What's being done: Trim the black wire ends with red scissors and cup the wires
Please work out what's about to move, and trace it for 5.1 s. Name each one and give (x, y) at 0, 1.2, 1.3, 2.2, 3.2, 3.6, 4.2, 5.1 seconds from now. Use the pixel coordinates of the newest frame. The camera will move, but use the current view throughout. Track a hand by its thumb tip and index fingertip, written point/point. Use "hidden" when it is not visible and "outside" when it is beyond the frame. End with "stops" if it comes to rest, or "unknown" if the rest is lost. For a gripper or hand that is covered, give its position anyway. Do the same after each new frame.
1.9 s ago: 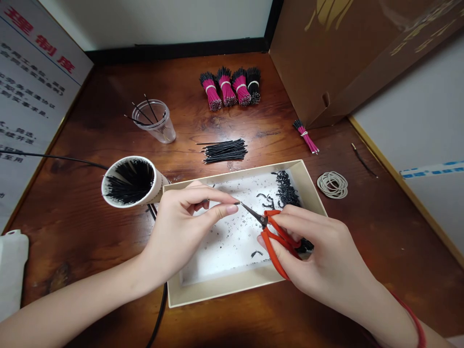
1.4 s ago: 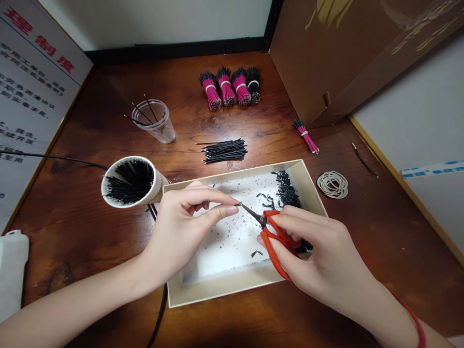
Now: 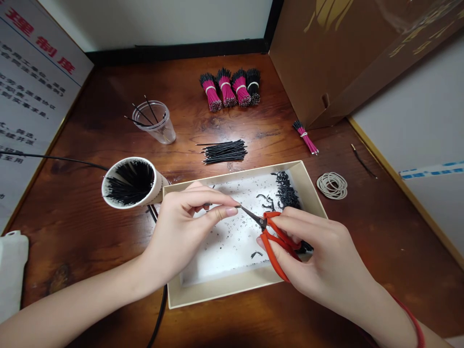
red-handled scissors: (272, 233) (269, 212) (278, 205) (288, 202) (279, 199) (281, 200) (284, 200) (280, 228)
short black wires: (233, 207) (236, 213) (225, 230) (226, 229) (219, 233) (217, 233) (223, 226) (235, 202)
left hand: (234, 208)/(242, 211) (246, 218)/(241, 221) (247, 217)/(239, 223) (246, 217)/(244, 216) (248, 229)/(237, 216) (251, 226)/(238, 216) (249, 220)/(240, 213) (245, 202)/(240, 205)
right hand: (269, 231)/(277, 252) (243, 215)/(241, 204) (243, 211)/(244, 201) (256, 217)/(255, 193) (257, 219)/(251, 193) (258, 220)/(249, 195) (258, 220)/(249, 195) (267, 215)/(270, 235)

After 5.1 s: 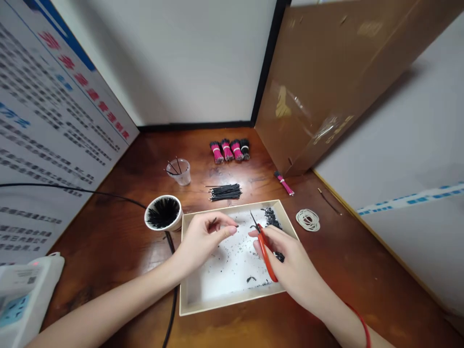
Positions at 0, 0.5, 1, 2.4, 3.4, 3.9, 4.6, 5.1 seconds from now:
red-handled scissors: (263, 246) (272, 233) (267, 241) (264, 253) (263, 252) (264, 252) (269, 244) (269, 244)
short black wires: (232, 227) (236, 229) (235, 228) (235, 228) (236, 230) (236, 230) (230, 242) (231, 245)
left hand: (238, 227)/(236, 230) (241, 228)/(243, 233) (236, 227)/(238, 229) (236, 229)/(239, 230) (236, 228)/(239, 230) (236, 228)/(238, 230) (241, 223)/(239, 220) (241, 225)/(236, 224)
right hand: (254, 236)/(257, 253) (263, 227)/(259, 231) (266, 244)/(261, 231) (265, 253)/(261, 248) (262, 252)/(261, 247) (264, 252)/(261, 247) (265, 245)/(266, 241) (266, 244)/(267, 241)

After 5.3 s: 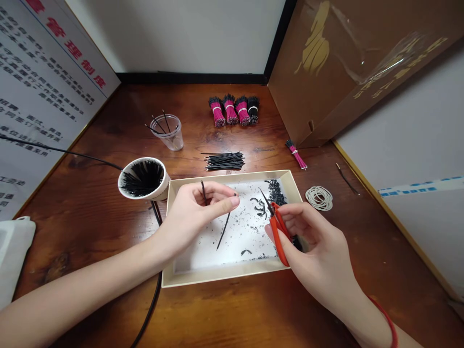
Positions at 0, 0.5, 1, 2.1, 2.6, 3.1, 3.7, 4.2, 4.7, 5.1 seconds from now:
red-handled scissors: (276, 223) (276, 223) (276, 226) (295, 228) (302, 229) (283, 245) (272, 242) (273, 243) (277, 244) (274, 242)
short black wires: (226, 221) (223, 225) (221, 223) (230, 269) (236, 273) (238, 207) (224, 213) stops
left hand: (244, 200)/(236, 199) (244, 206)/(235, 200) (245, 204)/(235, 200) (270, 258)/(258, 250) (273, 250)/(267, 262) (241, 209)/(248, 208) (238, 208)/(247, 208) (237, 209)/(249, 210) stops
right hand: (272, 224)/(273, 220) (271, 223)/(272, 219) (270, 228)/(273, 222) (251, 234)/(273, 223) (260, 236)/(276, 227) (275, 243)/(279, 231) (270, 243)/(269, 235) (273, 243)/(271, 238) (273, 242)/(276, 239) (269, 244)/(271, 241)

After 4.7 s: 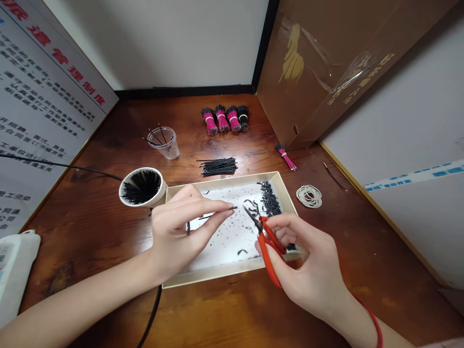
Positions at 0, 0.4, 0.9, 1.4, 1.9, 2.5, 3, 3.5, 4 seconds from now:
red-handled scissors: (266, 240) (263, 238) (264, 238) (264, 238) (262, 239) (263, 236) (264, 219) (285, 211) (296, 213)
short black wires: (216, 214) (217, 214) (217, 215) (218, 213) (218, 214) (222, 212) (213, 205) (223, 216) (224, 166)
left hand: (227, 209)/(237, 209) (228, 210)/(238, 210) (228, 211)/(239, 211) (227, 210)/(237, 210) (227, 211)/(237, 211) (226, 211)/(233, 212) (237, 204)/(228, 218) (242, 214)/(212, 232) (230, 164)/(226, 168)
right hand: (263, 238)/(264, 234) (259, 240)/(260, 237) (261, 240)/(260, 236) (264, 236)/(261, 236) (259, 241)/(259, 237) (263, 237)/(261, 235) (264, 221)/(260, 221) (285, 212)/(282, 206) (297, 214)/(294, 206)

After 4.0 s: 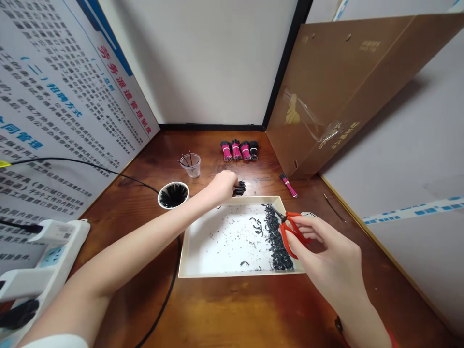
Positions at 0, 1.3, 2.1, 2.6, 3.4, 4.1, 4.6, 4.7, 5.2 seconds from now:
red-handled scissors: (289, 228) (280, 234) (279, 235) (278, 233) (268, 230) (260, 228) (257, 238) stops
short black wires: hidden hidden (174, 185) (174, 182) (241, 233) (237, 221) (230, 215) (226, 216) (222, 217)
left hand: (240, 186)/(236, 189) (179, 178)/(183, 181) (177, 179)/(179, 182) (170, 170)/(173, 175) (247, 243)/(250, 232) (240, 224)/(240, 220) (233, 217)/(236, 216) stops
right hand: (289, 229)/(287, 222) (280, 232)/(277, 226) (278, 232)/(275, 226) (275, 231)/(274, 225) (242, 228)/(264, 221) (240, 225)/(257, 223) (252, 238)/(255, 236) stops

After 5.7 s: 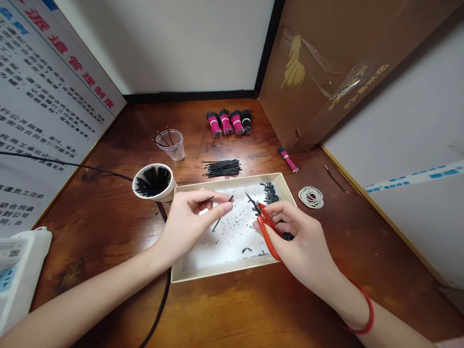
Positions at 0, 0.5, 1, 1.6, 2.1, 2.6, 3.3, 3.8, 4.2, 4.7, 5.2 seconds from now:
red-handled scissors: (265, 222) (268, 219) (262, 207) (268, 208) (260, 224) stops
short black wires: (221, 216) (221, 218) (226, 210) (230, 203) stops
left hand: (234, 205)/(232, 206) (235, 204)/(234, 207) (240, 217)/(236, 230) (233, 206)/(236, 202) (229, 205)/(234, 201) stops
right hand: (255, 220)/(262, 222) (257, 220)/(262, 215) (241, 208)/(265, 199) (249, 210)/(266, 202) (259, 227)/(257, 218) (258, 228)/(257, 220) (257, 228)/(260, 222) (257, 228)/(257, 221) (259, 228)/(258, 223) (261, 228)/(258, 223) (255, 230)/(260, 226)

